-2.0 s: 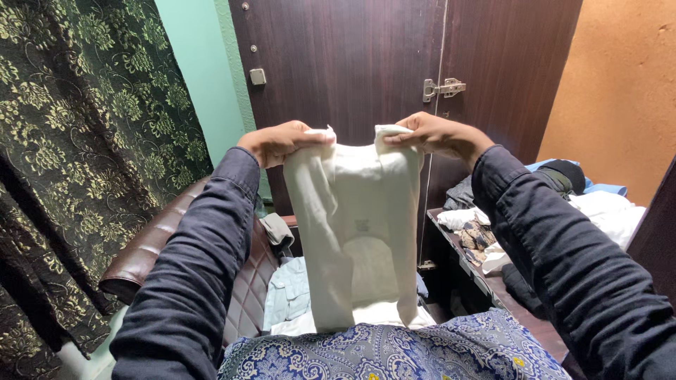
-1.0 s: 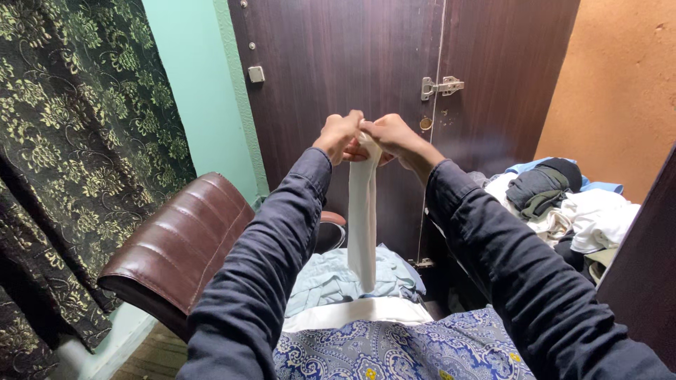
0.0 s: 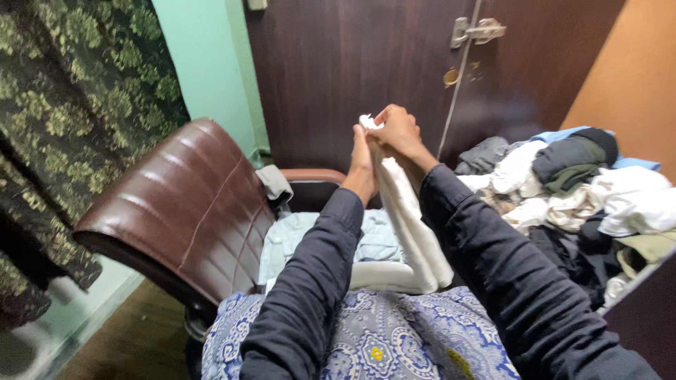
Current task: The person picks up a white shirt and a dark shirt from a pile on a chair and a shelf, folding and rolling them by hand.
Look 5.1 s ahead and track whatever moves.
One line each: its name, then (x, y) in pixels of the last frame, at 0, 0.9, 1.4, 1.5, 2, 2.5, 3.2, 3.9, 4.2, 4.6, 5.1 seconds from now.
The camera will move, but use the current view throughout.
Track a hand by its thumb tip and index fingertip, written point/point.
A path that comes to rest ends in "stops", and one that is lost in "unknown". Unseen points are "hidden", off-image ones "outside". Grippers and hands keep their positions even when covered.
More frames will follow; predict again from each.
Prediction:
white shirt: (407, 211) (352, 238) (354, 245) (356, 243) (356, 243) (355, 243) (353, 225) stops
left hand: (355, 126)/(378, 128) (354, 201)/(357, 204) (347, 224)/(346, 222) (349, 224)/(349, 222) (348, 224)/(347, 222) (347, 223)/(346, 221) (354, 220)/(352, 216) (341, 204)/(349, 203) (336, 203)/(347, 203) (337, 205)/(338, 202) (338, 205)/(354, 208)
right hand: (367, 131)/(380, 122) (356, 205)/(355, 207) (355, 263)/(354, 268) (354, 265)/(355, 270) (367, 271)/(369, 278) (369, 264)/(372, 274) (356, 225)/(358, 223) (360, 222)/(365, 219) (359, 224)/(362, 223) (352, 231)/(352, 234) (357, 221)/(363, 218)

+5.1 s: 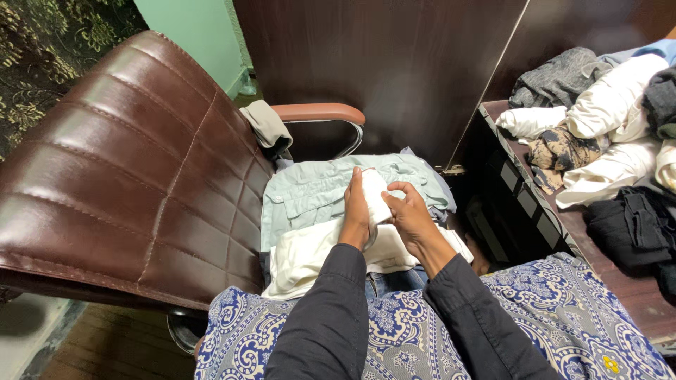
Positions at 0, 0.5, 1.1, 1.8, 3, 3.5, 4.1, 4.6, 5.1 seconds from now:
white shirt: (375, 197) (371, 204) (376, 204) (369, 215) (372, 213) (379, 199) (376, 203) (371, 203) (381, 197)
left hand: (353, 169)/(374, 170) (364, 169)/(356, 181) (362, 168)/(369, 172) (357, 165)/(356, 186) (359, 169)/(356, 184) (357, 169)/(370, 186) (351, 168)/(367, 187) (349, 169)/(359, 188) (355, 167)/(375, 175)
right hand: (382, 194)/(388, 186) (378, 197)/(376, 197) (383, 199)/(386, 188) (370, 204)/(373, 213) (378, 192)/(382, 193) (391, 185)/(390, 190) (390, 189)/(378, 199) (367, 198)/(377, 196) (401, 181)/(381, 189)

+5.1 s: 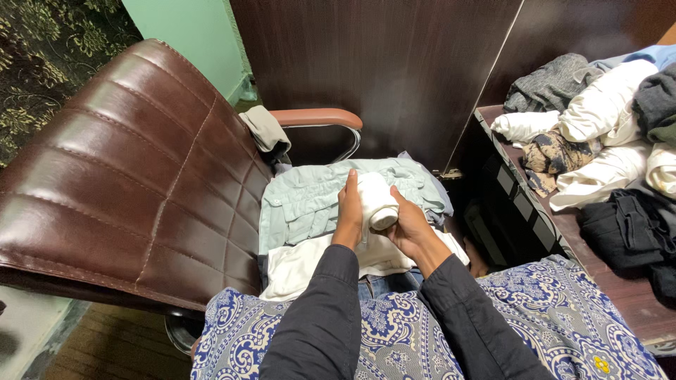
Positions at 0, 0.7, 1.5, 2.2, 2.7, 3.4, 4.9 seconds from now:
white shirt: (377, 201) (370, 208) (370, 205) (371, 206) (369, 209) (362, 209) (371, 205)
left hand: (351, 171)/(371, 179) (357, 175)/(350, 195) (353, 172)/(365, 187) (357, 177)/(364, 184) (360, 181)/(363, 188) (352, 183)/(354, 188) (369, 183)/(358, 182)
right hand: (396, 185)/(377, 193) (368, 198)/(374, 202) (383, 189)/(383, 199) (380, 196)/(385, 192) (383, 196)/(390, 205) (358, 209)/(372, 203) (386, 197)/(388, 196)

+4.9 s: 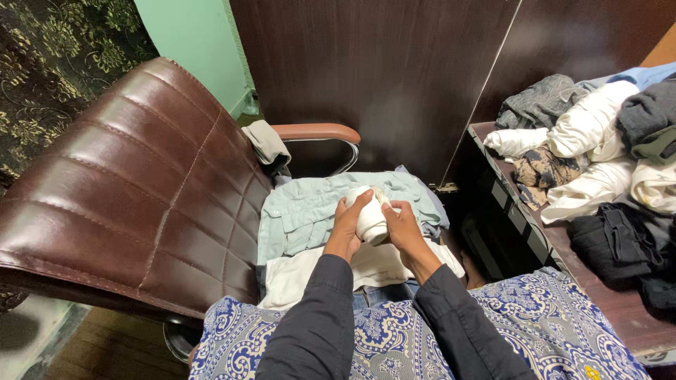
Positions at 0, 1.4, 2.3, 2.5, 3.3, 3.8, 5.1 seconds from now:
white shirt: (370, 214) (359, 207) (427, 173) (470, 158) outside outside outside
left hand: (368, 193)/(358, 192) (365, 195)/(351, 185) (423, 196)/(412, 175) (466, 182)/(460, 152) outside outside (536, 140)/(560, 108)
right hand: (385, 207)/(387, 206) (378, 212)/(378, 211) (429, 188)/(437, 190) (472, 178)/(474, 173) outside outside (613, 104)/outside

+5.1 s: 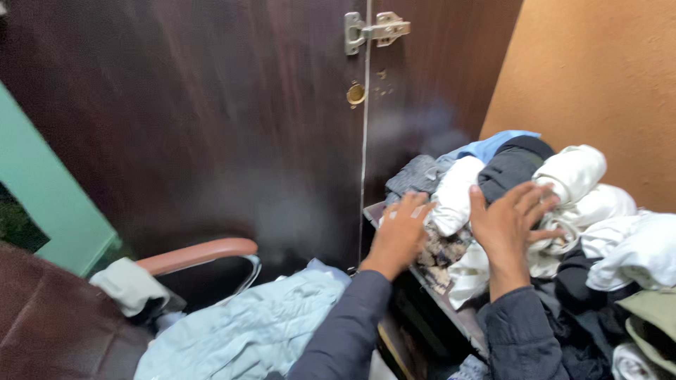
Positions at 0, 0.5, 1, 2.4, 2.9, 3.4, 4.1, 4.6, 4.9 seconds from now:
left hand: (424, 233)/(434, 202) (272, 313)/(273, 305) outside (222, 379)/(222, 368) outside/(200, 379) outside (161, 324)/(174, 318) (98, 283)/(91, 272) (90, 258)/(111, 249)
right hand: (474, 191)/(537, 188) (312, 250)/(327, 230) (294, 358)/(297, 347) (321, 356)/(313, 347) (331, 349)/(326, 339) (346, 357)/(339, 339) (340, 292)/(333, 295) (345, 226)/(330, 208) (336, 210)/(325, 209)

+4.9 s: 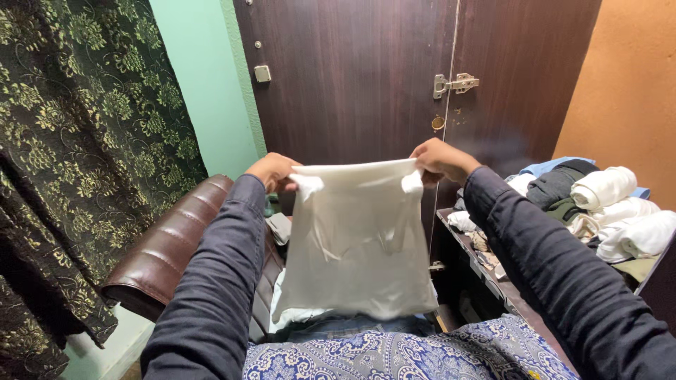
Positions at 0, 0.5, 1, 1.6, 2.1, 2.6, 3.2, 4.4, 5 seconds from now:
white long-sleeved shirt: (357, 239) (360, 197) (361, 223) (364, 234) (367, 214) (375, 212) (373, 227) (321, 172) (374, 260)
left hand: (298, 176)/(305, 175) (305, 155)/(308, 147) (313, 135)/(310, 141) (321, 162)/(321, 161) (345, 132)/(333, 137) (364, 124)/(372, 134) (358, 117)/(370, 139) (311, 148)/(314, 155) (368, 232)/(371, 234)
right hand: (418, 167)/(411, 169) (411, 146)/(404, 134) (399, 134)/(404, 133) (389, 151)/(387, 158) (378, 126)/(388, 132) (369, 122)/(381, 131) (374, 139)/(382, 145) (322, 159)/(320, 159) (378, 243)/(380, 238)

